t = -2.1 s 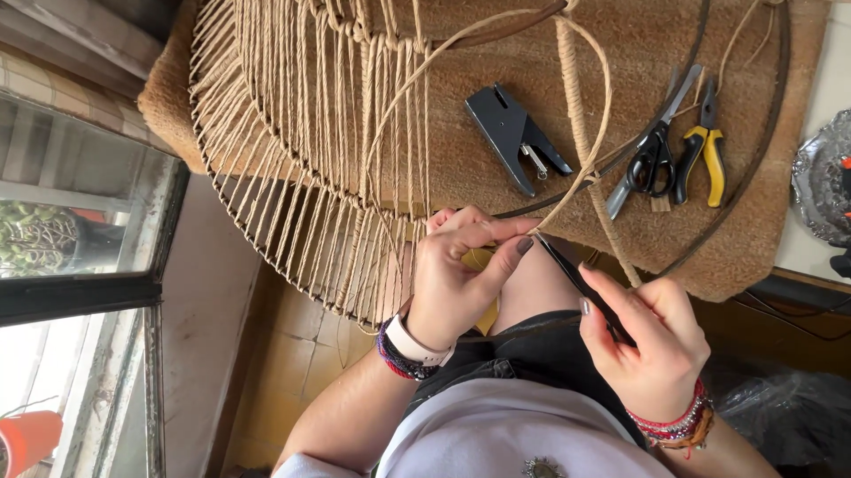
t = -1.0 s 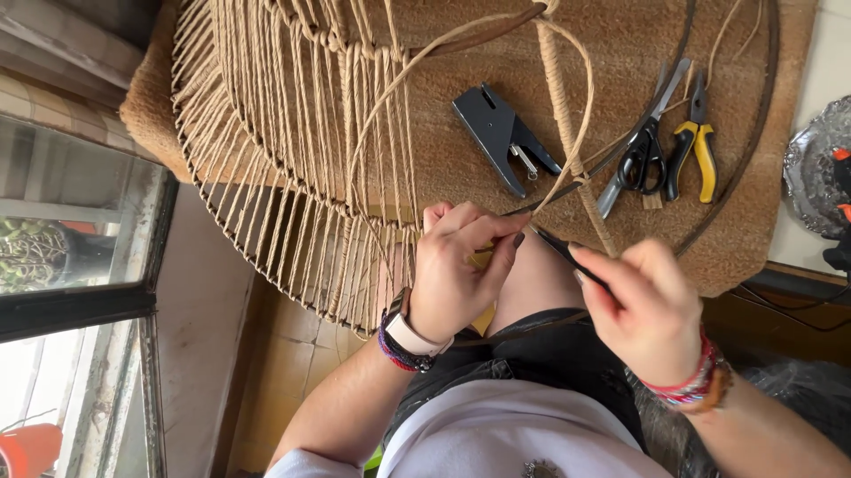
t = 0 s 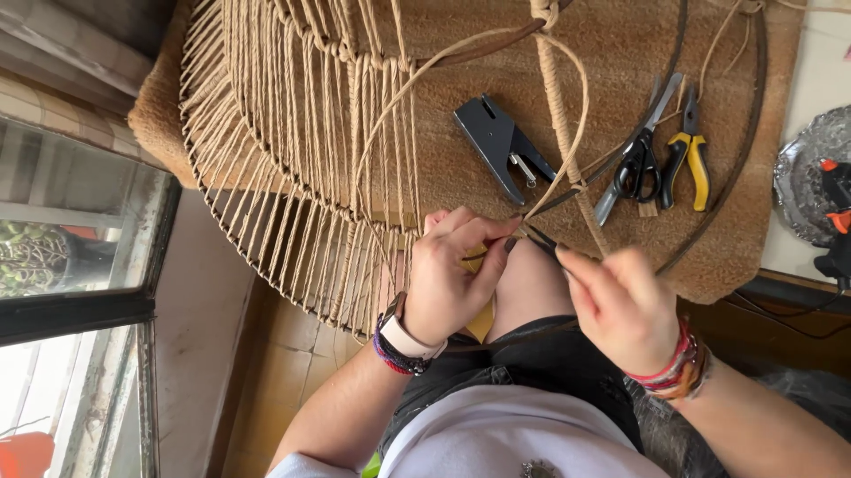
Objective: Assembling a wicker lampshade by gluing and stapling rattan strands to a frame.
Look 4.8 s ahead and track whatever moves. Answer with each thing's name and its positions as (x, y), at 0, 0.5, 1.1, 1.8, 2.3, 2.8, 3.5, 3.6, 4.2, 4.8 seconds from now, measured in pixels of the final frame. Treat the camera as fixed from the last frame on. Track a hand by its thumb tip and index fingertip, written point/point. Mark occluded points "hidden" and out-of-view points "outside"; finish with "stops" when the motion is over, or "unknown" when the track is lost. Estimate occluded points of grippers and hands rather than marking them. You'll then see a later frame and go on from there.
black tweezers: (558, 254) (557, 251) (578, 275) (565, 297) (563, 292) (563, 285) (555, 264) (556, 265) (549, 267) (533, 254)
loose rattan strand: (586, 90) (587, 87) (589, 91) (582, 96) (586, 91) (582, 92) (573, 87) stops
left hand: (508, 240)/(517, 227) (505, 238)/(517, 223) (521, 230)/(511, 233) (495, 252)/(504, 243) (497, 254)/(508, 237) (495, 243)/(512, 242) (495, 234)/(503, 235) (496, 235)/(504, 236) (491, 237)/(498, 239) (490, 235)/(495, 237)
right hand: (576, 272)/(562, 254) (576, 268)/(563, 254) (581, 276)/(572, 252) (576, 294)/(566, 278) (575, 291)/(568, 273) (572, 287)/(562, 267) (564, 275)/(554, 255) (564, 280)/(556, 260) (559, 275)/(544, 255) (559, 273)/(539, 264)

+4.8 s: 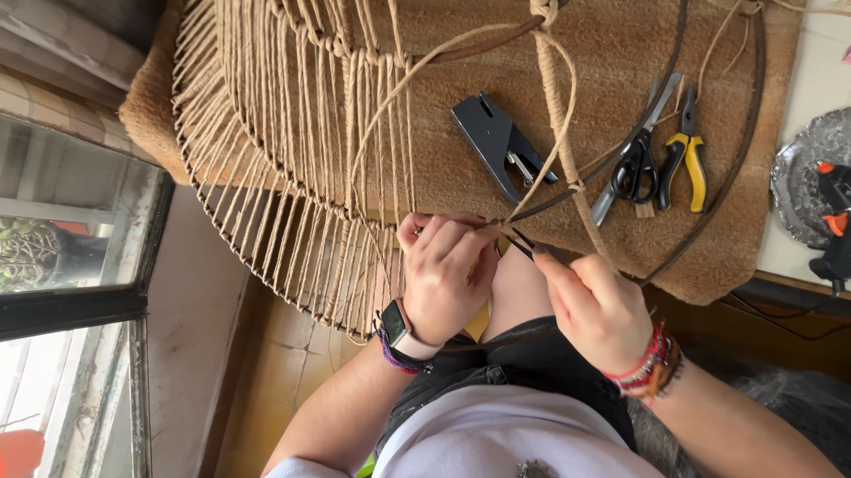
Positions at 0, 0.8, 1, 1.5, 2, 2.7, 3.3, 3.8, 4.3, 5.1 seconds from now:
black tweezers: (535, 252) (536, 261) (528, 247) (528, 247) (567, 268) (580, 119) stops
dark grey plier stapler: (499, 143) (499, 143) (499, 143) (499, 143) (499, 143) (499, 143) (492, 141) (525, 290) (521, 279) (519, 267)
loose rattan strand: (574, 82) (576, 81) (575, 81) (576, 80) (578, 91) (578, 98) (578, 100) (576, 98) (561, 84) (560, 72)
left hand: (491, 233)/(496, 235) (486, 231)/(496, 229) (486, 232)/(494, 230) (486, 233)/(494, 232) (483, 232)/(496, 226) (487, 251)/(493, 242) (477, 263)/(483, 265) (475, 263)/(476, 270) (468, 260)/(475, 265) (469, 250)/(476, 259)
right hand: (559, 272)/(539, 263) (538, 278)/(535, 259) (550, 265)/(536, 256) (549, 268)/(538, 254) (563, 271)/(556, 256) (603, 206)/(588, 195) (495, 191)/(528, 139) (539, 324)/(544, 277) (511, 287)/(515, 268) (509, 278)/(515, 254)

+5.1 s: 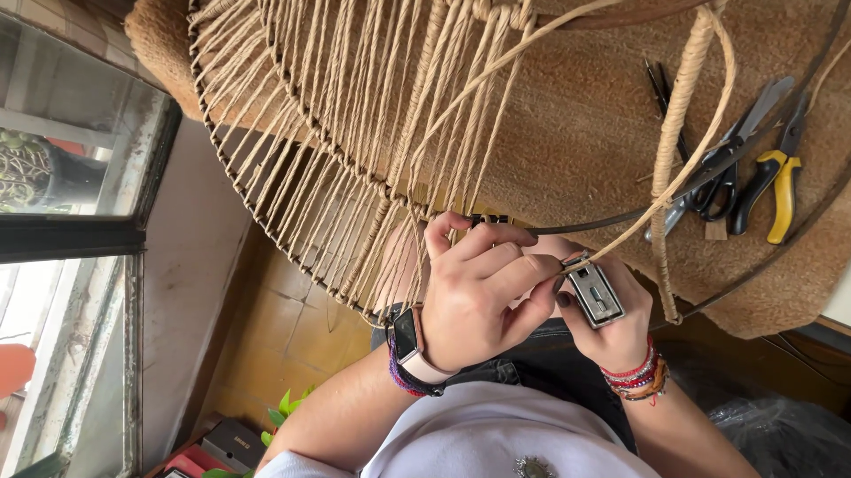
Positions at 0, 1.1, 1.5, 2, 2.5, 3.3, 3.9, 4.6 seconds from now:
dark grey plier stapler: (593, 292) (601, 293) (579, 275) (554, 132) (579, 145) stops
yellow and black pliers: (778, 165) (778, 165) (778, 165) (778, 165) (778, 165) (672, 312) (614, 323) (633, 321)
loose rattan strand: (730, 72) (736, 76) (737, 89) (732, 95) (728, 119) (708, 119) (718, 106) (713, 110)
left hand: (549, 271)/(553, 282) (556, 272)/(558, 280) (571, 285)/(580, 282) (573, 281)/(573, 288) (582, 283)/(586, 280) (577, 272)/(590, 274) (571, 255)/(586, 262) (564, 271)/(563, 270)
right hand: (560, 289)/(571, 263) (568, 308)/(576, 268) (557, 293)/(598, 253) (544, 171)/(595, 121) (730, 219)/(773, 193) (679, 339)/(658, 310) (627, 361)/(622, 313) (650, 363)/(616, 350)

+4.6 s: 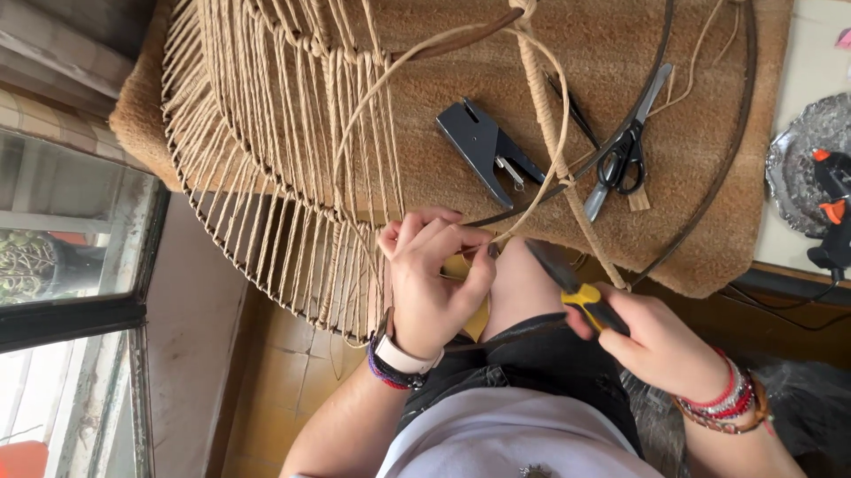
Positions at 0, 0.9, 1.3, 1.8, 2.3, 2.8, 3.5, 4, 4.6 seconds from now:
dark grey plier stapler: (485, 150) (485, 150) (487, 182) (546, 306) (524, 269) stops
yellow and black pliers: (582, 296) (680, 139) stops
loose rattan strand: (565, 98) (570, 94) (569, 91) (566, 86) (557, 74) (556, 67) (557, 67) (563, 69) (564, 74)
left hand: (488, 252)/(489, 252) (480, 250)/(491, 261) (479, 256)/(490, 265) (474, 259)/(481, 272) (473, 251)/(480, 258) (470, 249)/(477, 259) (472, 245)/(479, 255) (476, 243)/(486, 248) (484, 249)/(498, 231)
right hand: (608, 332)/(576, 327) (526, 253)/(523, 217) (494, 238)/(528, 193) (544, 346)/(522, 319) (510, 283)/(519, 259) (513, 282)/(523, 254) (513, 275)/(529, 251) (521, 286)/(531, 245) (522, 296)/(546, 244)

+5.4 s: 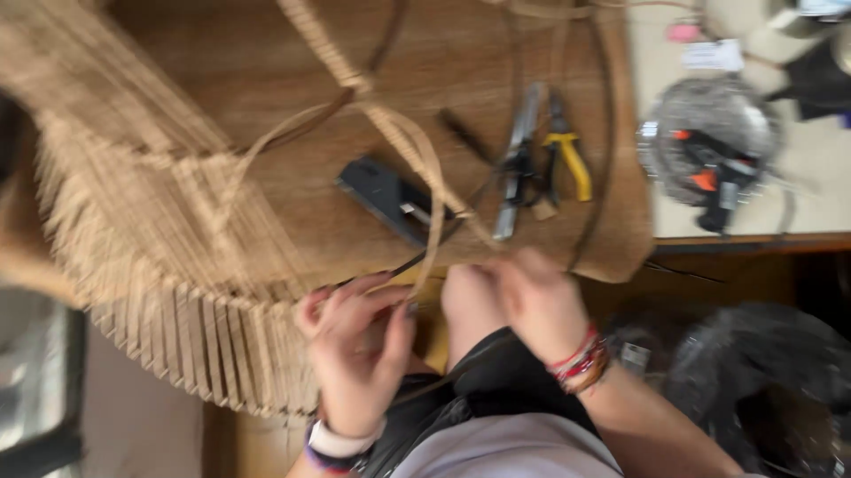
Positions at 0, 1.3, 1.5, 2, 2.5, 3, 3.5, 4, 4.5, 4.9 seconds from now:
yellow and black pliers: (561, 146) (458, 313) (455, 312) (445, 311) (444, 313) (433, 309) (435, 309) (447, 302) (490, 337) (446, 342)
loose rattan strand: (436, 179) (382, 145) (377, 145) (374, 142) (372, 142) (372, 139) (373, 141) (378, 142) (394, 190) (358, 223)
left hand: (406, 307)/(414, 300) (371, 322)/(376, 328) (372, 327)/(373, 326) (370, 326)/(374, 334) (366, 327)/(371, 337) (366, 326)/(376, 330) (368, 324)/(377, 331) (368, 325)/(373, 333) (356, 385)/(337, 383) (383, 370)/(374, 369)
right hand: (510, 286)/(487, 267) (463, 328)/(444, 316) (451, 318)/(434, 290) (434, 313)/(433, 295) (430, 320)/(432, 297) (419, 317)/(420, 294) (418, 317)/(419, 294) (447, 310)/(421, 294) (480, 315)/(481, 306) (449, 327)/(439, 316)

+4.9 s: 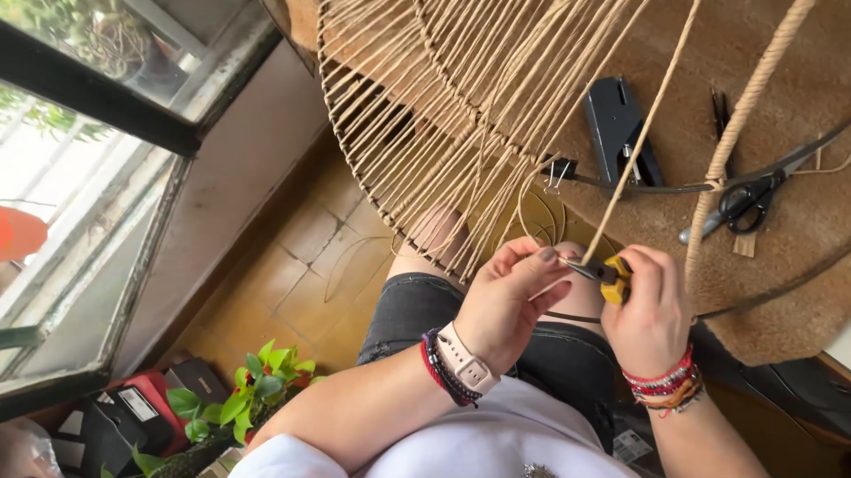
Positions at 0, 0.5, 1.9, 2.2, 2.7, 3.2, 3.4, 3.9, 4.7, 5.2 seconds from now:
yellow and black pliers: (612, 279) (612, 279) (593, 284) (605, 285) (586, 292) (605, 285) (610, 280) (598, 264) (603, 262) (620, 295)
loose rattan strand: (649, 122) (628, 118) (664, 120) (666, 124) (670, 120) (671, 118) (680, 118) (696, 132) (694, 129) (711, 115)
left hand: (552, 256)/(541, 251) (509, 250)/(510, 242) (544, 236)/(540, 237) (543, 243)/(541, 240) (541, 236)/(544, 225) (547, 235)/(547, 225) (552, 235)/(554, 226) (542, 234)/(548, 224) (545, 238)/(548, 233) (569, 244)/(593, 238)
right hand: (625, 269)/(624, 254) (616, 306)/(590, 289) (587, 294)/(574, 306) (610, 290)/(586, 265) (593, 315)/(562, 317) (610, 297)/(590, 299) (613, 282)/(593, 262) (603, 287)/(571, 247) (624, 275)/(595, 242) (643, 324)/(608, 324)

